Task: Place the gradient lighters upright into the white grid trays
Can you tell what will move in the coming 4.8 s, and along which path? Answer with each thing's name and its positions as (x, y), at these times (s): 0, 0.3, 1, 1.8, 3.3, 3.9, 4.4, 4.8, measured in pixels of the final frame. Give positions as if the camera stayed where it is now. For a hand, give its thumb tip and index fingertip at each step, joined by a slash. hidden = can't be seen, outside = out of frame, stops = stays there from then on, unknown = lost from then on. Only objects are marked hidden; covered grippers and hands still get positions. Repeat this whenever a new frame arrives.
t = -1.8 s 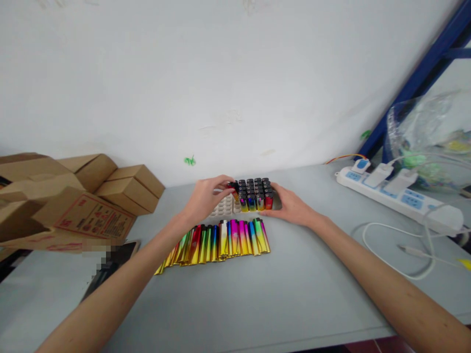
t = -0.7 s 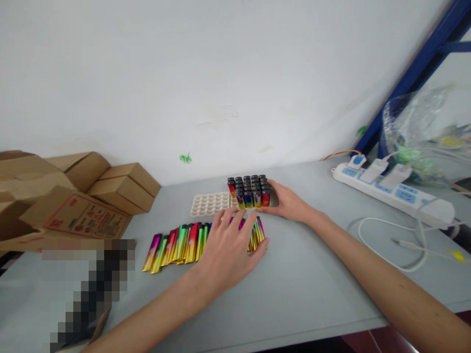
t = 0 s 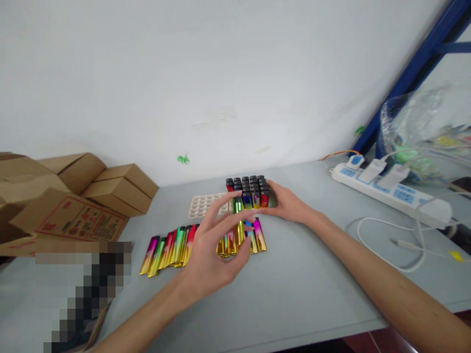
green-gold gradient lighter: (238, 216) (230, 213) (218, 232) (214, 197) (229, 194) stops
magenta-gold gradient lighter: (260, 234) (260, 234) (260, 234) (260, 234) (260, 234) (243, 226) (231, 220) (226, 232)
left hand: (252, 239)/(258, 214) (238, 224)/(232, 194) (232, 223)/(221, 246) (221, 196)/(226, 195) (268, 257)/(267, 228) (252, 234)/(258, 216) (241, 222)/(240, 217) (241, 224)/(230, 244)

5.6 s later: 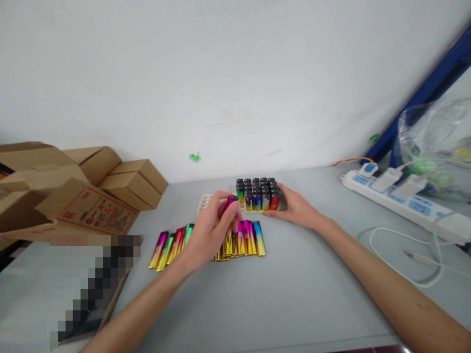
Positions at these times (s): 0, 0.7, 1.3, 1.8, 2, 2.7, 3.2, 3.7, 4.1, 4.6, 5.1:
magenta-gold gradient lighter: (228, 207) (236, 199) (239, 198) (240, 201) (240, 201) (240, 201) (240, 201) (240, 201) (240, 201) hidden hidden
blue-gold gradient lighter: (259, 238) (259, 238) (259, 238) (259, 238) (260, 238) (221, 210) (216, 219) (217, 232) (216, 210) (237, 201) (239, 202)
left hand: (238, 207)/(241, 205) (241, 199)/(240, 194) (242, 199)/(250, 184) (269, 262)/(270, 233) (270, 256)/(269, 235) (228, 213)/(220, 191) (228, 214)/(222, 231) (227, 227)/(215, 245) (224, 206)/(226, 205) (242, 200)/(239, 197) (244, 203)/(242, 200)

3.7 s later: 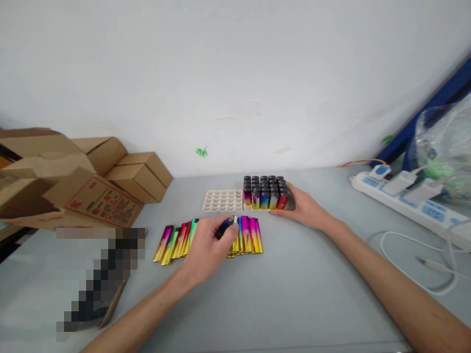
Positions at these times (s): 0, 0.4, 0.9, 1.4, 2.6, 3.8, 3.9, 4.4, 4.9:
white grid tray filled with lighters: (266, 204) (266, 204) (266, 204) (266, 204) (301, 181) stops
white grid tray: (223, 200) (223, 200) hidden hidden (231, 198) (258, 204) stops
blue-gold gradient lighter: (225, 227) (224, 205) (244, 197) (246, 198) hidden hidden hidden hidden hidden
magenta-gold gradient lighter: hidden hidden hidden hidden hidden (247, 231) (242, 216) (244, 200) (231, 214)
left hand: (235, 224)/(222, 241) (233, 202)/(235, 201) (250, 197)/(247, 194) (252, 200)/(250, 197) (224, 198)/(221, 190) (258, 250)/(257, 212) (255, 235)/(255, 204) (257, 205)/(249, 184) (247, 206)/(230, 227)
right hand: (272, 212)/(274, 185) (272, 212)/(273, 184) (271, 212)/(273, 182) (272, 212)/(273, 182) (314, 185)/(324, 159) (271, 220)/(270, 191) stops

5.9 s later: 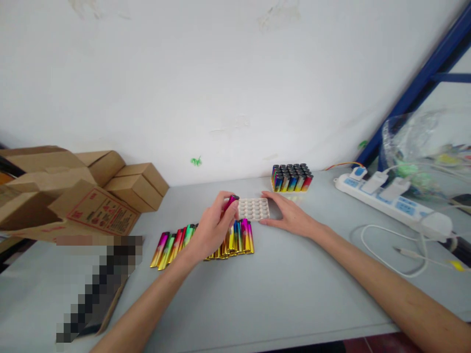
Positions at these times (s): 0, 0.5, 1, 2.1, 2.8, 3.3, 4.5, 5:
magenta-gold gradient lighter: (230, 205) (263, 193) stops
magenta-gold gradient lighter: hidden hidden hidden (229, 210) (225, 219) (230, 225) (247, 201) (262, 197)
left hand: (238, 204)/(240, 204) (269, 192)/(267, 188) (268, 197)/(266, 188) (235, 213)/(239, 203) (239, 214)/(231, 231) (230, 209)/(228, 238) (253, 200)/(253, 199) (272, 195)/(267, 191)
right hand: (262, 222)/(261, 193) (261, 223)/(268, 180) (262, 224)/(268, 181) (263, 223)/(266, 184) stops

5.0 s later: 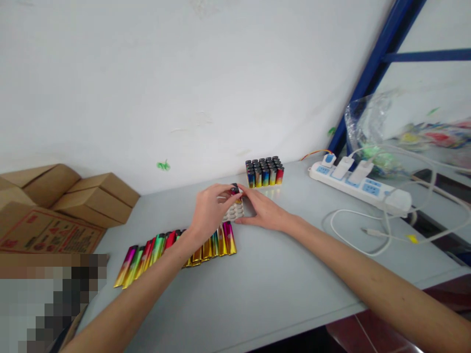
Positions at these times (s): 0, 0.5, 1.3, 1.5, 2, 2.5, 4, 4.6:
magenta-gold gradient lighter: (230, 237) (230, 237) (230, 237) (240, 257) (250, 258) (230, 241) (208, 237) (212, 225)
left hand: (241, 194)/(238, 190) (240, 195)/(239, 191) (239, 259)/(238, 236) (246, 268)/(246, 249) (251, 256)/(251, 258) (239, 243)/(233, 240) (220, 228)/(210, 249) (221, 220)/(221, 229)

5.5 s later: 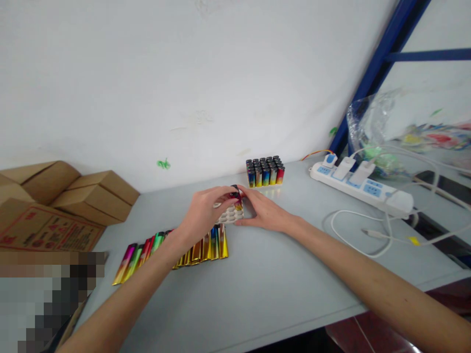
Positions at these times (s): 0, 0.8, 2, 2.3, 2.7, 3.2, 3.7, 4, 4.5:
silver-gold gradient lighter: hidden (223, 239) (222, 224) (215, 230) (209, 236) (210, 238) (220, 217) (237, 207) (240, 206)
left hand: (238, 201)/(239, 196) (225, 251)/(225, 232) (232, 228)/(235, 222) (219, 221)/(221, 236) (222, 228)/(211, 248) (220, 232)/(211, 249) (229, 213)/(232, 210) (241, 204)/(239, 200) (240, 206)/(233, 194)

